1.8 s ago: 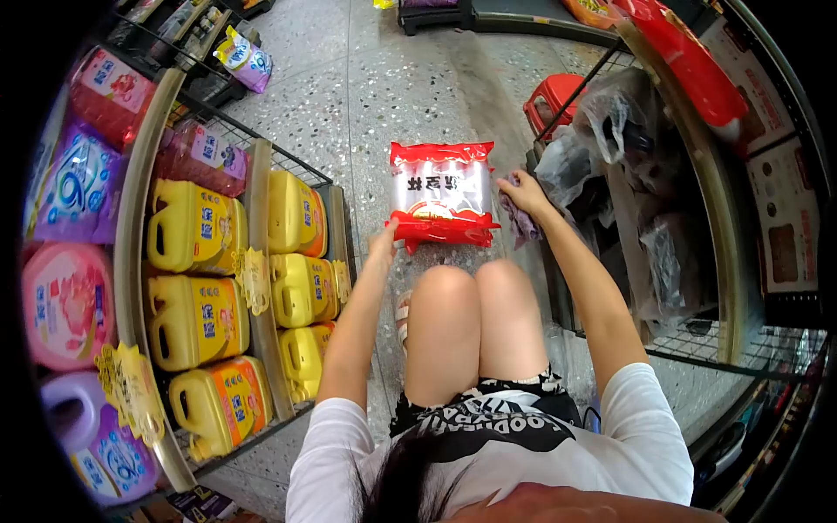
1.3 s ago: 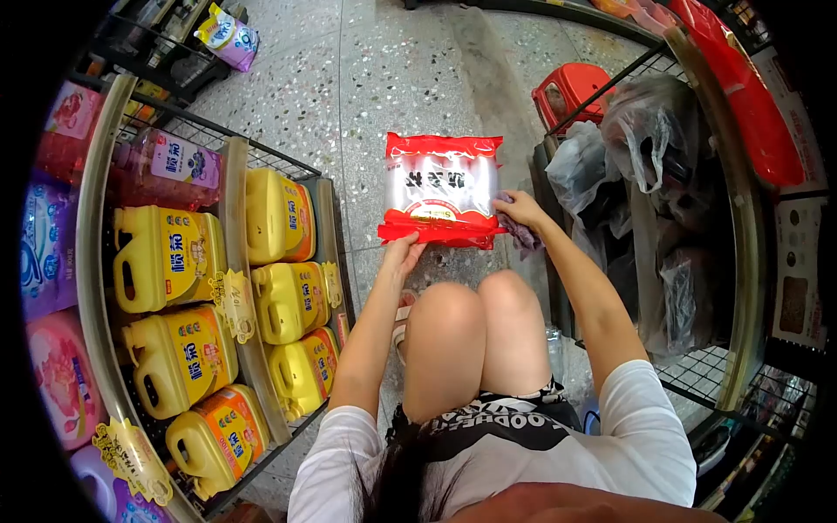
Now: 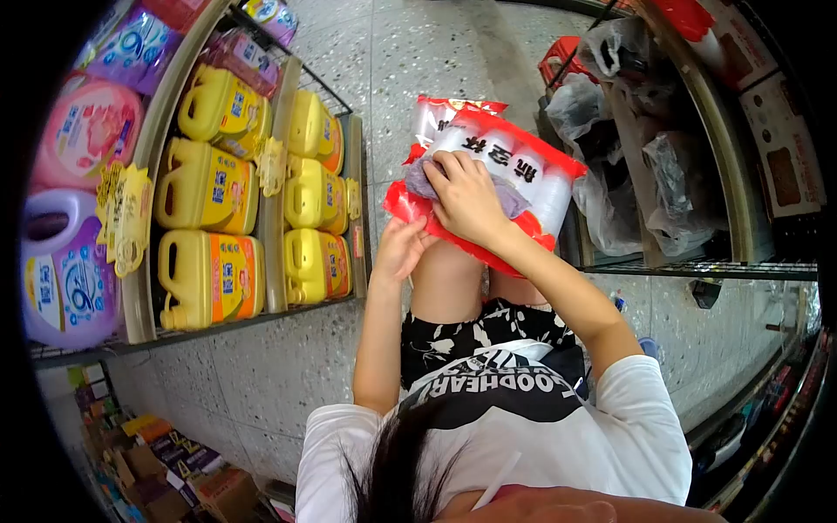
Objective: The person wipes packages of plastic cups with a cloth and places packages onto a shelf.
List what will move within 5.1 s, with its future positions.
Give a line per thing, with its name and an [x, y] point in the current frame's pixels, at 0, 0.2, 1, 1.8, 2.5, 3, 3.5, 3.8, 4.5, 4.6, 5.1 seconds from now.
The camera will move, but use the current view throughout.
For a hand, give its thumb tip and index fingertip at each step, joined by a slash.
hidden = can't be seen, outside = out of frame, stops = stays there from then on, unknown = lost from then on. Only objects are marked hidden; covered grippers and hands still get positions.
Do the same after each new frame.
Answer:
purple cleaning cloth: [477, 192] [473, 201] [521, 247] [499, 166] [475, 177] [512, 134] [495, 170] [502, 192] [536, 160] [549, 158] [540, 196]
red and clear package of plastic cups: [490, 187] [489, 190] [492, 180] [486, 194] [488, 188] [477, 201] [482, 202] [490, 194] [491, 204] stops
left hand: [419, 216]/[424, 195] [400, 210]/[418, 200] [399, 199]/[420, 192] [411, 219]/[426, 217] [393, 209]/[403, 203] [393, 191]/[405, 189] [394, 191]/[407, 189] [402, 199]/[410, 189] [434, 210]/[439, 205] stops
right hand: [438, 196]/[432, 164] [426, 203]/[419, 178] [495, 268]/[479, 245] [509, 182]/[488, 161] [423, 197]/[412, 179] [493, 126]/[494, 123] [480, 154]/[477, 141] [455, 203]/[448, 181] [536, 172]/[523, 148] [548, 169]/[538, 147] [531, 212]/[524, 183]

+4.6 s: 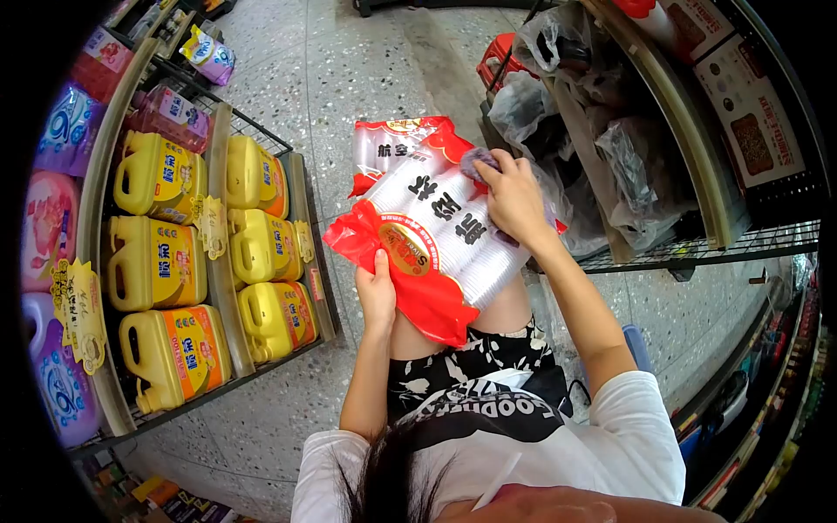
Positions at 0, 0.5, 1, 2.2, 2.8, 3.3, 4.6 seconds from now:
purple cleaning cloth: [493, 174] [487, 219] [474, 238] [478, 290] [540, 218] [468, 300] [461, 295]
left hand: [379, 248]/[386, 242] [378, 249]/[383, 241] [379, 248]/[381, 242] [380, 249]/[382, 242] [378, 249]/[380, 243] [409, 238]/[403, 229] [404, 303]/[427, 285]
right hand: [493, 186]/[479, 164] [479, 238]/[468, 208] [469, 264]/[449, 235] [478, 318]/[458, 293] [543, 239]/[534, 214] [471, 326]/[447, 305] [486, 307]/[459, 296]

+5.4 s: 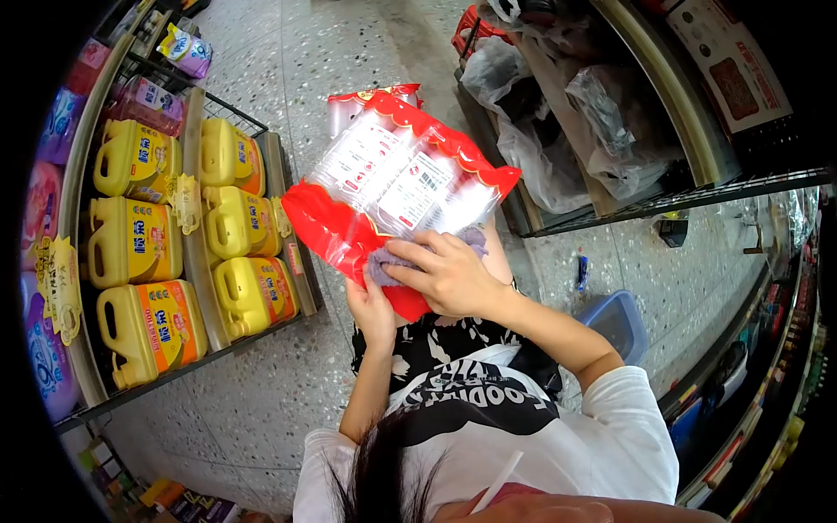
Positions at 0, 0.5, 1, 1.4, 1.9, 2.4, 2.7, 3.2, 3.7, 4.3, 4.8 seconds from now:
purple cleaning cloth: [418, 258] [479, 189] [433, 252] [408, 249] [454, 160] [419, 199] [393, 244] [380, 163] [397, 135] [347, 209] [391, 137]
left hand: [364, 265]/[367, 252] [360, 268]/[362, 256] [369, 263]/[368, 254] [386, 264]/[373, 255] [384, 263]/[373, 257] [357, 260]/[363, 259] [325, 236]/[334, 229] [325, 241]/[330, 235] [328, 236]/[335, 232] stops
right hand: [417, 285]/[396, 269] [487, 194]/[469, 176] [436, 274]/[413, 254] [404, 272]/[378, 250] [451, 149]/[439, 130] [417, 225]/[389, 196] [380, 271]/[348, 253] [359, 171]/[347, 159] [401, 139]/[384, 125] [316, 242]/[296, 225] [372, 119]/[363, 115]

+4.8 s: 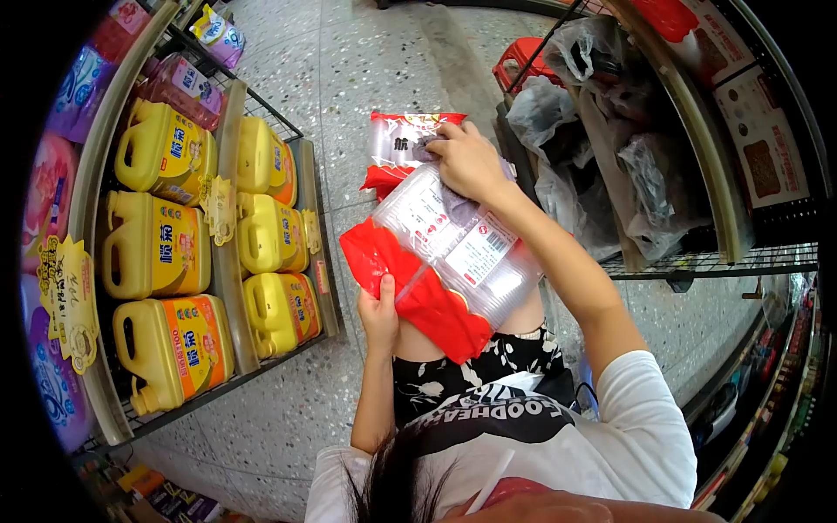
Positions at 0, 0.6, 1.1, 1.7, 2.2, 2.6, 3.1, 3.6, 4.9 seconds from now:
purple cleaning cloth: [460, 180] [517, 196] [564, 268] [591, 240] [637, 296] [694, 309] [737, 300] [726, 277] [563, 165]
red and clear package of plastic cups: [447, 246] [449, 247] [453, 244] [502, 211] [599, 144] [682, 153] [727, 152] [727, 141] [733, 151]
left hand: [385, 274]/[387, 263] [386, 274]/[392, 265] [385, 276]/[388, 262] [473, 183]/[482, 166] [697, 113]/[694, 115] [624, 105]/[573, 34] [695, 93]/[673, 71] [715, 65]/[693, 40] [372, 117]/[371, 120]
right hand: [444, 159]/[433, 151] [518, 194]/[506, 173] [570, 260]/[563, 242] [559, 265]/[586, 228] [639, 243]/[642, 220] [731, 236]/[703, 226] [782, 241]/[758, 221] [766, 233]/[748, 213] [567, 125]/[562, 124]

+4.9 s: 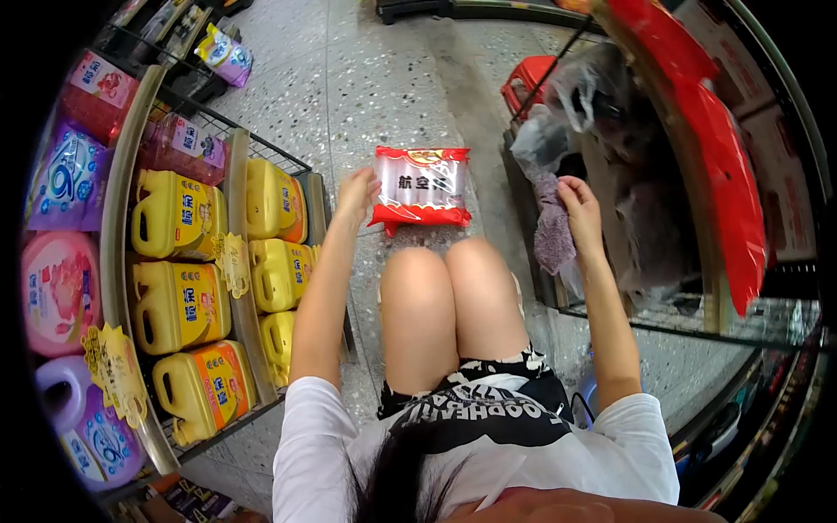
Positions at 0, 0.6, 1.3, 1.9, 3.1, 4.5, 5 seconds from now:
purple cleaning cloth: [553, 226] [484, 215] [505, 207] [569, 342] [542, 249] [504, 342] [561, 310]
red and clear package of plastic cups: [421, 184] [430, 204] [427, 174] [463, 253] [463, 247] [475, 240] [470, 245]
left hand: [371, 167]/[371, 167] [381, 198]/[372, 202] [365, 190]/[362, 185] [395, 287]/[395, 275] [396, 280]/[388, 253] [361, 285]/[373, 280] [359, 288]/[369, 283]
right hand: [560, 184]/[556, 182] [473, 189]/[473, 182] [493, 180]/[486, 165] [555, 318]/[543, 299] [550, 273]/[543, 250] [507, 367]/[483, 362] [574, 323]/[560, 309]

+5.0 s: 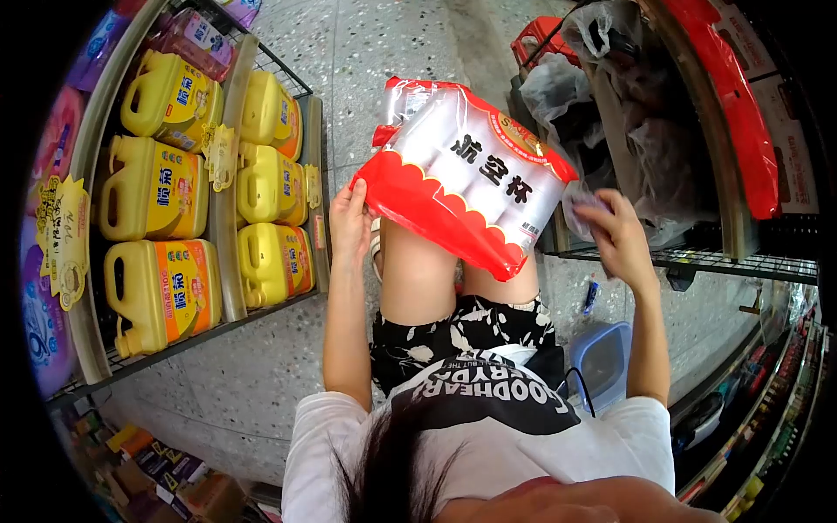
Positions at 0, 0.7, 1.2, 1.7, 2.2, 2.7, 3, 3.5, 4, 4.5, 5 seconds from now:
purple cleaning cloth: [583, 213] [491, 175] [511, 159] [413, 220] [393, 133] [452, 109] [433, 169] [481, 189] [477, 154] [486, 112] [550, 173]
left hand: [357, 179]/[369, 176] [361, 175]/[374, 176] [420, 200]/[416, 189] [417, 212]/[417, 198] [421, 210]/[422, 198] [421, 209]/[424, 200] [423, 217]/[421, 208] [422, 210]/[422, 197] [419, 210]/[421, 194] [413, 205]/[419, 188] [413, 203]/[417, 190]
right hand: [596, 229]/[582, 210] [498, 192]/[481, 173] [513, 181]/[499, 156] [437, 243]/[414, 224] [397, 138]/[400, 135] [427, 113]/[425, 109] [384, 189]/[382, 183] [488, 197]/[479, 192] [487, 165]/[468, 147] [488, 125]/[478, 109] [537, 149]/[525, 144]

